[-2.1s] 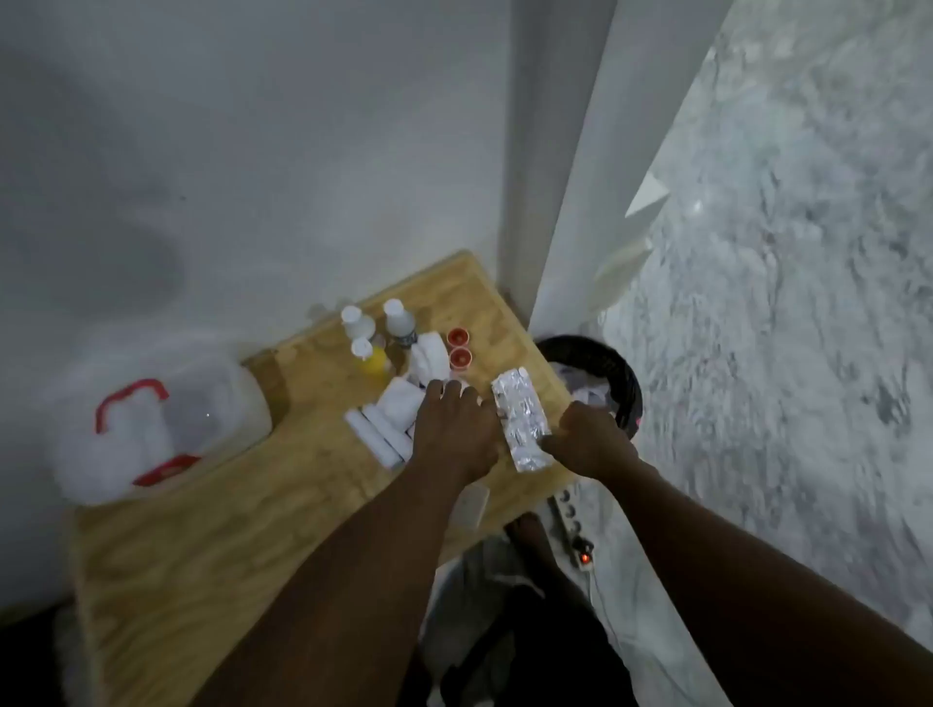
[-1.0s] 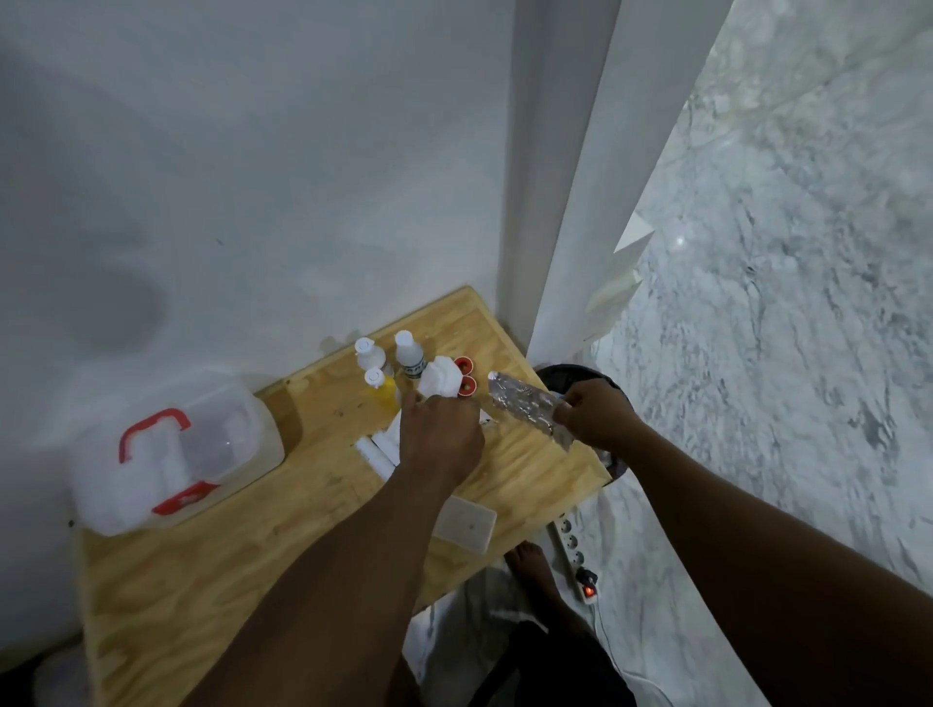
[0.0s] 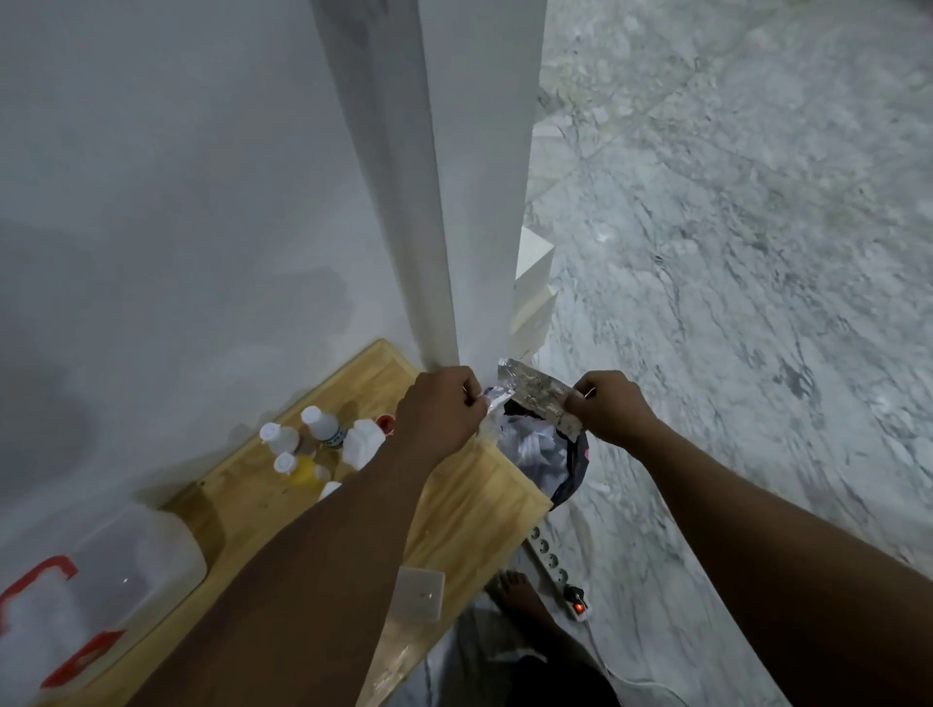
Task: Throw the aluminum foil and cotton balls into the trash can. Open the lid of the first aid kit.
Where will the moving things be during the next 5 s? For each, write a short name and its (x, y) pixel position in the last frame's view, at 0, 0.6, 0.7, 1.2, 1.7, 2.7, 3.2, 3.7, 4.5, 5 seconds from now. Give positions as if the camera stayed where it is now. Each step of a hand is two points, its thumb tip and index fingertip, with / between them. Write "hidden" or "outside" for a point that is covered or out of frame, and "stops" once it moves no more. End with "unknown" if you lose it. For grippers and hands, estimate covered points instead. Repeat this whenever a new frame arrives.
large silver foil blister pack: (539, 395) (556, 436) (554, 441) (545, 453) (545, 452) hidden hidden hidden hidden hidden
small silver foil piece: (494, 399) (536, 421) (538, 427) (533, 442) hidden hidden hidden hidden hidden hidden
white first aid kit box: (85, 605) (85, 605) (85, 605) (85, 605) (85, 605) (85, 605) (85, 605) (132, 660) outside (202, 699)
clear kit lid with red handle and latch: (66, 598) (66, 598) (66, 598) (66, 598) (66, 598) (66, 598) (66, 598) (96, 654) outside (164, 698)
left hand: (484, 399)/(480, 406) (530, 416)/(523, 418) (537, 423)/(523, 425) (524, 438)/(519, 438) (528, 440)/(523, 438) (220, 447)/(223, 448) outside outside outside outside
right hand: (566, 395)/(573, 406) (568, 443)/(573, 447) (566, 449)/(571, 452) (550, 451)/(558, 463) (564, 446)/(570, 458) (270, 396)/(265, 406) (84, 571)/(89, 533) (126, 627)/(143, 565) (203, 706)/(220, 618) outside/(279, 630)

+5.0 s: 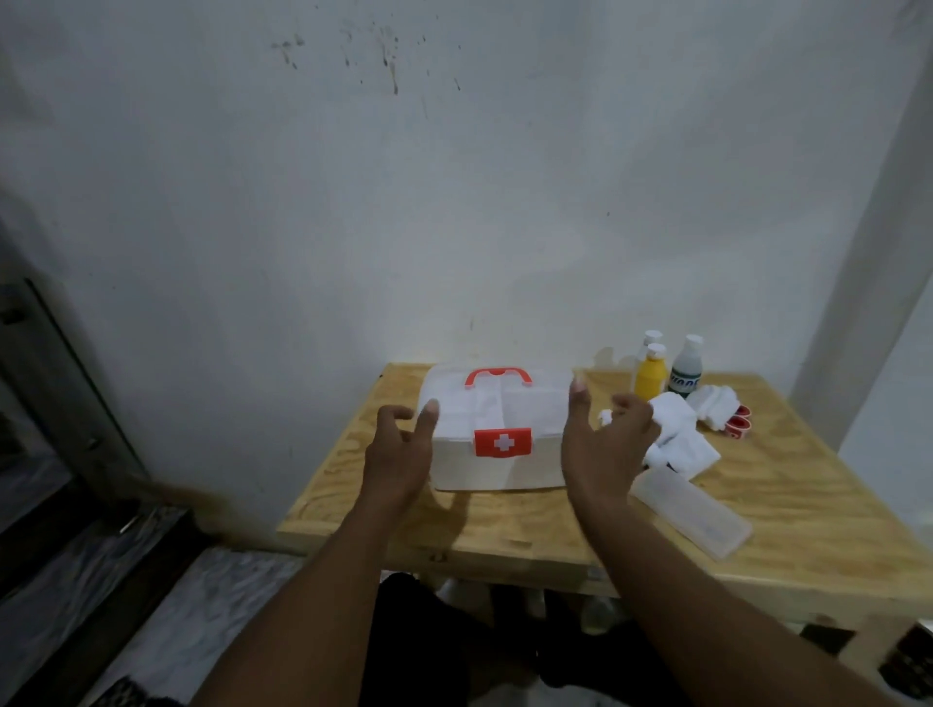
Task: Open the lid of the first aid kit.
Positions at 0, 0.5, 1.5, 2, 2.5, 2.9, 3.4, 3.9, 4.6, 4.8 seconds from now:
white first aid kit box: (499, 434) (499, 428) (505, 426) (513, 419) stops
clear kit lid with red handle and latch: (499, 399) (500, 394) (507, 386) (495, 323) (509, 316) (510, 311) (506, 322) (507, 352) (502, 359) (502, 359)
left hand: (433, 400)/(411, 411) (441, 389)/(416, 398) (413, 368)/(432, 392) (420, 318)/(426, 329) (441, 278)/(448, 316) (435, 272)/(451, 315) (442, 328)/(447, 336) (446, 353)/(450, 370) (451, 378)/(449, 395) (446, 394)/(443, 401)
right hand: (582, 380)/(613, 394) (537, 396)/(566, 433) (521, 399)/(511, 422) (507, 299)/(508, 331) (581, 246)/(583, 287) (592, 296)/(576, 309) (573, 324)/(566, 326) (570, 350)/(568, 366) (609, 378)/(618, 390) (647, 441)/(669, 442)

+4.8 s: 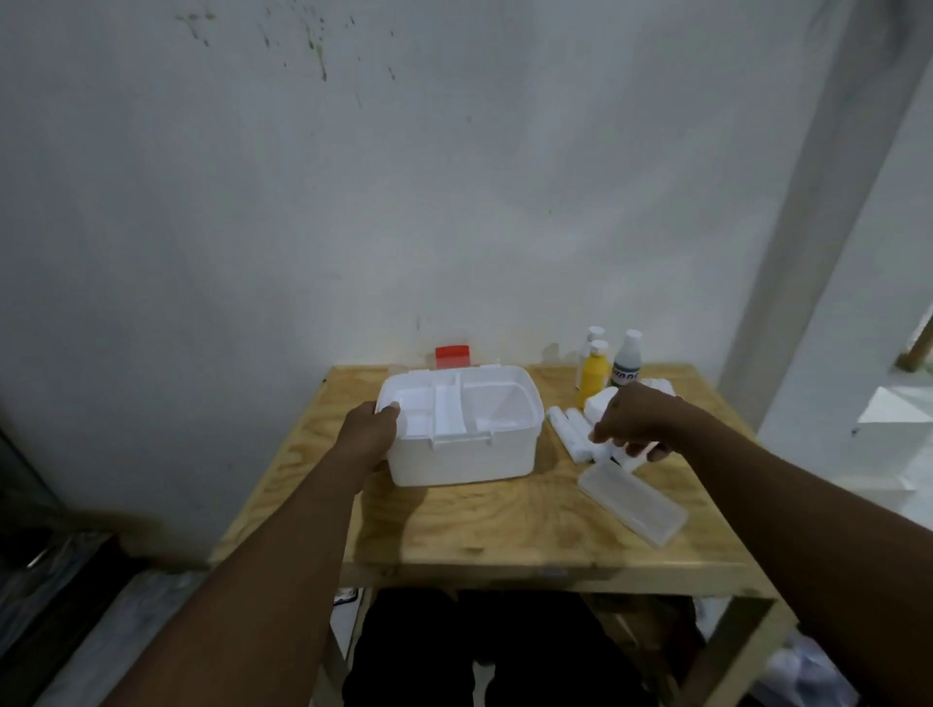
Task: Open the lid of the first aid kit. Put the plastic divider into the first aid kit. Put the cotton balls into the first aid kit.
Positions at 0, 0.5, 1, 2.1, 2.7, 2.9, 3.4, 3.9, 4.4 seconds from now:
translucent plastic divider tray: (633, 501) (627, 502) (511, 372) (496, 419) hidden hidden hidden (493, 422) hidden
left hand: (393, 401)/(390, 407) (388, 401)/(392, 413) (386, 401)/(390, 421) (390, 400)/(395, 418) (391, 400)/(394, 419) (391, 401)/(394, 420) (390, 401)/(393, 421) (388, 396)/(393, 417) (536, 349)/(528, 342)
right hand: (592, 438)/(612, 438) (603, 518)/(623, 477) (486, 352)/(509, 315) (488, 370)/(512, 393) (468, 350)/(477, 414) (470, 344)/(464, 418) (455, 345)/(444, 404) (493, 365)/(505, 388) (665, 364)/(669, 374)

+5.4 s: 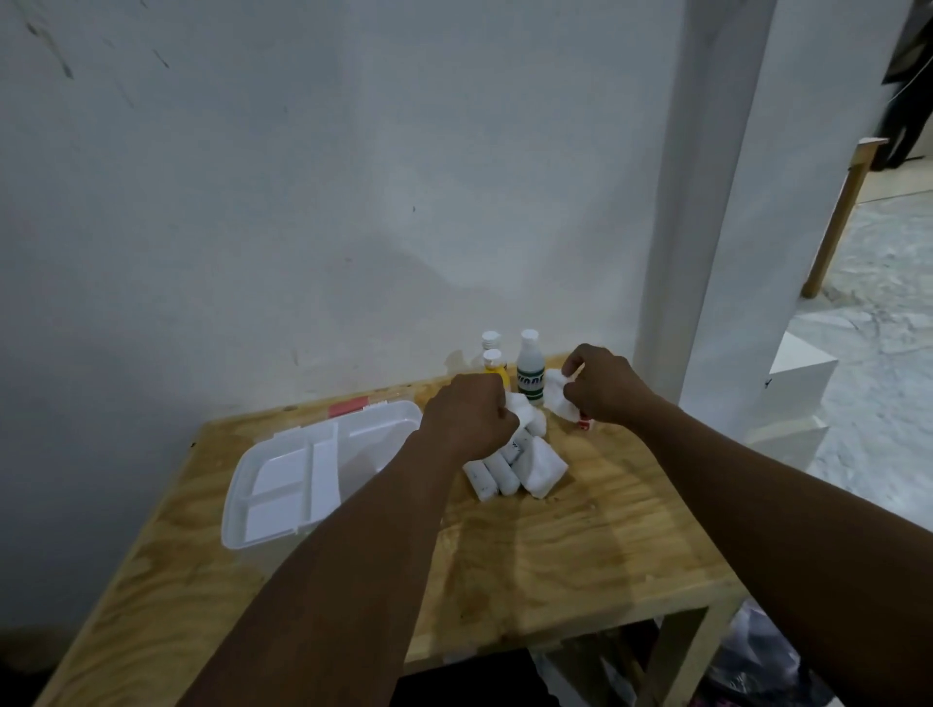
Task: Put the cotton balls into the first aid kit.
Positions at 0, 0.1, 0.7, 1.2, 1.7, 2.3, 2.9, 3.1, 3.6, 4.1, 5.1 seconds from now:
white cotton pad: (560, 394) (560, 389) (476, 356) (275, 455) (264, 511) stops
white cotton pad: (519, 411) (516, 405) (415, 373) (219, 450) (244, 452) (276, 456) (277, 458) stops
white cotton pad: (535, 423) (535, 423) (535, 423) (535, 423) (535, 423) (535, 423) (535, 423) (535, 423) (535, 423) (535, 423) (525, 441)
white cotton pad: (539, 466) (539, 466) (539, 466) (539, 466) (539, 466) (539, 466) (539, 466) (539, 466) (539, 466) (554, 465) (559, 464)
left hand: (505, 411)/(497, 410) (503, 407)/(494, 405) (395, 372)/(391, 378) (204, 443)/(199, 453) (225, 438)/(232, 449) (264, 451)/(267, 438) (260, 458)/(268, 444) (264, 436)/(266, 426) (455, 417)/(463, 400) (522, 430)/(538, 413) (502, 434)/(514, 418)
right hand: (572, 385)/(568, 374) (568, 379)/(566, 366) (496, 337)/(498, 355) (302, 441)/(301, 440) (271, 490)/(275, 487) (293, 470)/(290, 466) (294, 467)/(293, 469) (315, 449)/(315, 446) (537, 433)/(561, 435) (565, 459)/(578, 461) (568, 461)/(572, 456)

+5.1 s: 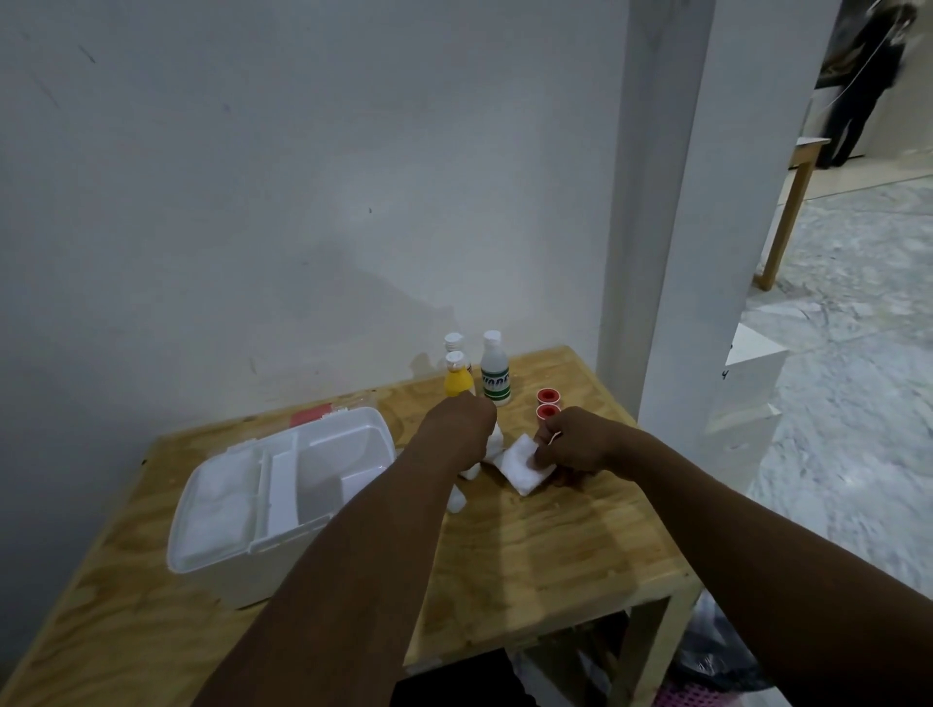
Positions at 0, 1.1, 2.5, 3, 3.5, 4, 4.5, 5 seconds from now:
white cotton pad: (491, 442) (197, 403) (230, 470) (220, 471) stops
white cotton pad: (523, 464) (267, 449) (204, 532) (213, 521) stops
small white gauze roll: (462, 454) (462, 454) (462, 454) (462, 454) (462, 454) (455, 458) (324, 390) (270, 504)
left hand: (467, 436)/(479, 419) (183, 409)/(170, 386) (220, 475)/(221, 475) (202, 439)/(210, 436) (241, 434)/(230, 427) (156, 416)/(195, 440) (149, 418)/(195, 447) (155, 421)/(197, 449)
right hand: (532, 461)/(536, 455) (298, 434)/(301, 441) (229, 519)/(211, 525) (257, 450)/(251, 450) (426, 437)/(424, 426) (459, 466)/(464, 449) (321, 413)/(319, 379) (267, 493)/(271, 473)

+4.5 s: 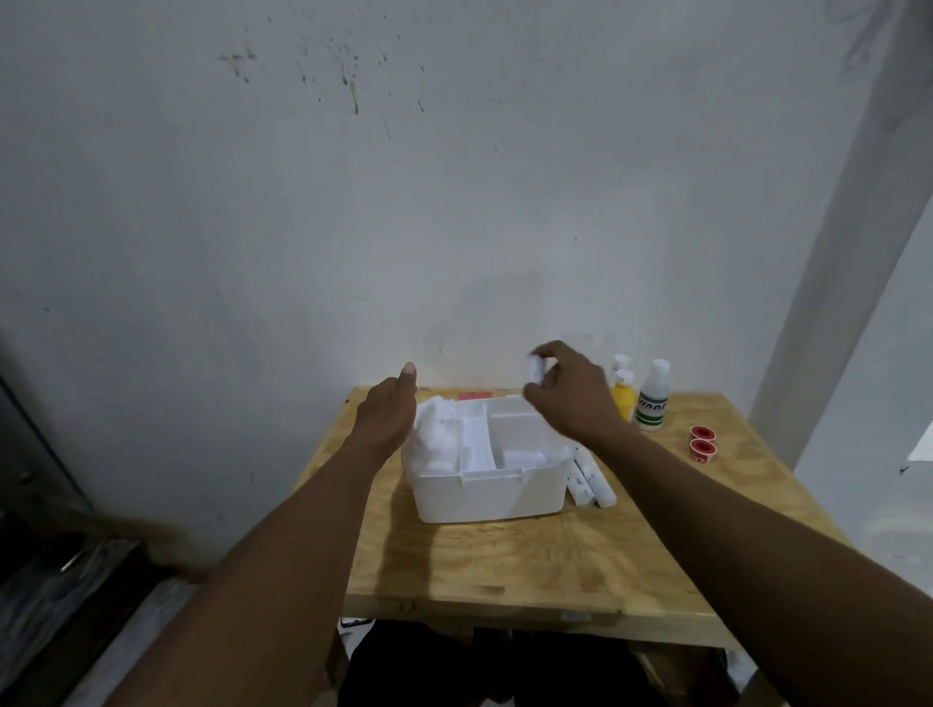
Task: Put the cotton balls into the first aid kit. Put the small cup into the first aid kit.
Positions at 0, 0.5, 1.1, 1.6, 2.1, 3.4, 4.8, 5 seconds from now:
small white gauze roll: (536, 370) (472, 449) stops
small red and white cup: (703, 434) (703, 434) (703, 434) (703, 434) (707, 429) (589, 349) (473, 413) (473, 411)
small red and white cup: (703, 450) (703, 450) (703, 450) (703, 450) (706, 449) (614, 389) (471, 429) (471, 429)
left hand: (405, 361)/(416, 393) (408, 365)/(417, 395) (429, 360)/(426, 388) (662, 387)/(661, 381) (701, 428)/(707, 426) (597, 351)/(579, 348) (475, 414)/(472, 409) (478, 403)/(474, 406)
right hand: (529, 388)/(530, 362) (473, 439)/(470, 426) (523, 405)/(515, 390) (728, 443)/(727, 424) (709, 459)/(704, 435) (611, 394)/(617, 391) (495, 425)/(485, 419) (515, 413)/(506, 407)

